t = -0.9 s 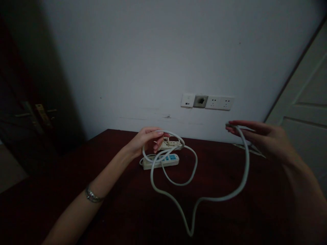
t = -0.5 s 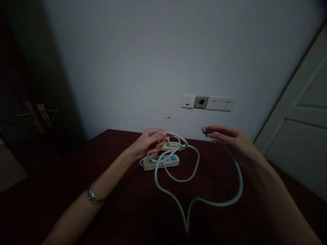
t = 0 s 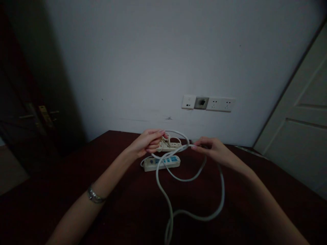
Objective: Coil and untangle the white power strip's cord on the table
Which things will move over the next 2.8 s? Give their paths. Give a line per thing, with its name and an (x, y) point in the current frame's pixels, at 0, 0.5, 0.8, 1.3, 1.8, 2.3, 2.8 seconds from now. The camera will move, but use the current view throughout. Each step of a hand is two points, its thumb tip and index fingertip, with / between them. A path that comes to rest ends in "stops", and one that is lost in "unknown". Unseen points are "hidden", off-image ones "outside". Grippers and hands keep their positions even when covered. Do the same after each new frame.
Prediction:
white power cord with plug: (179, 160) (180, 158) (183, 159) (180, 153) (175, 151) (177, 156) (181, 157)
left hand: (166, 133)/(167, 139) (168, 138)/(168, 142) (169, 161)/(174, 156) (173, 145)/(171, 138) (164, 136)/(159, 133) (168, 137)/(163, 134) (175, 144)/(170, 140)
right hand: (191, 147)/(193, 151) (195, 143)/(197, 148) (196, 141)/(198, 148) (201, 137)/(203, 142) (208, 135)/(214, 125) (188, 153)/(191, 145) (193, 148)/(194, 140)

